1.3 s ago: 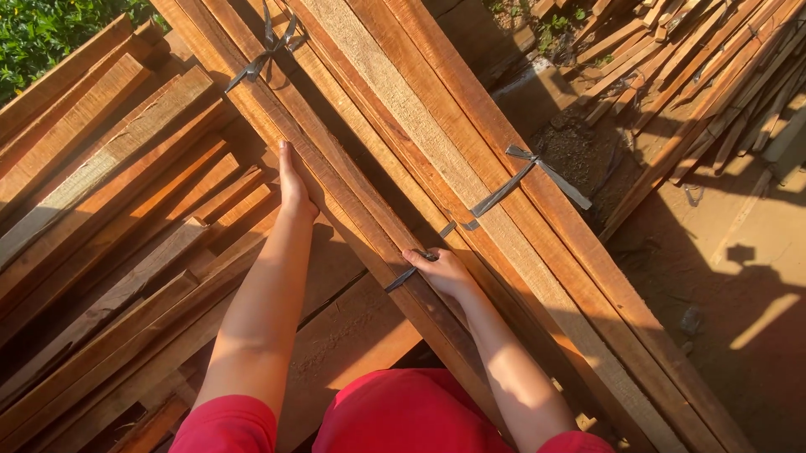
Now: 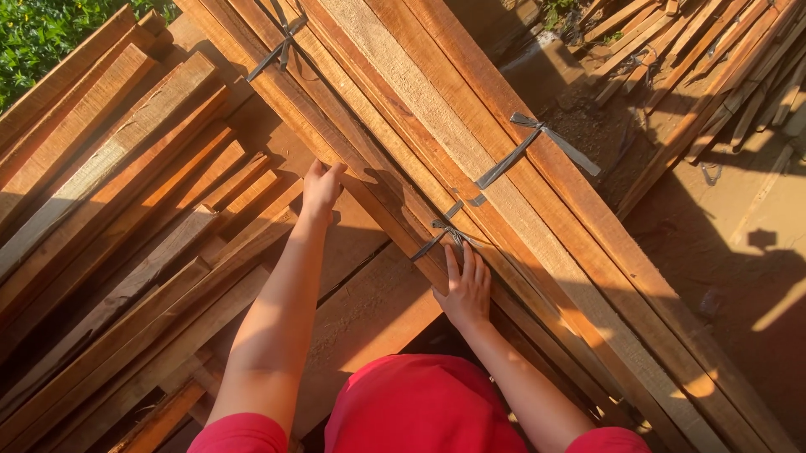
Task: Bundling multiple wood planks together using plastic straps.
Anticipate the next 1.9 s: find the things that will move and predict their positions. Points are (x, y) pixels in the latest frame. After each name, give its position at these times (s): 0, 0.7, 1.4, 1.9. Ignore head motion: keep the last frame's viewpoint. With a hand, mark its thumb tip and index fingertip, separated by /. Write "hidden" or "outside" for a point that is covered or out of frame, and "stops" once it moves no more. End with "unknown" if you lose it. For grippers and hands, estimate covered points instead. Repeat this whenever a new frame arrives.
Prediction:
narrow strapped bundle of brown wood planks: (393, 193) (378, 184) (381, 171) (420, 170)
left hand: (341, 168)/(329, 160) (291, 122)/(295, 124) (369, 149)/(329, 111) (365, 207)/(351, 184)
right hand: (438, 287)/(449, 242) (520, 334)/(470, 335) (467, 298)/(450, 302) (461, 266)/(473, 224)

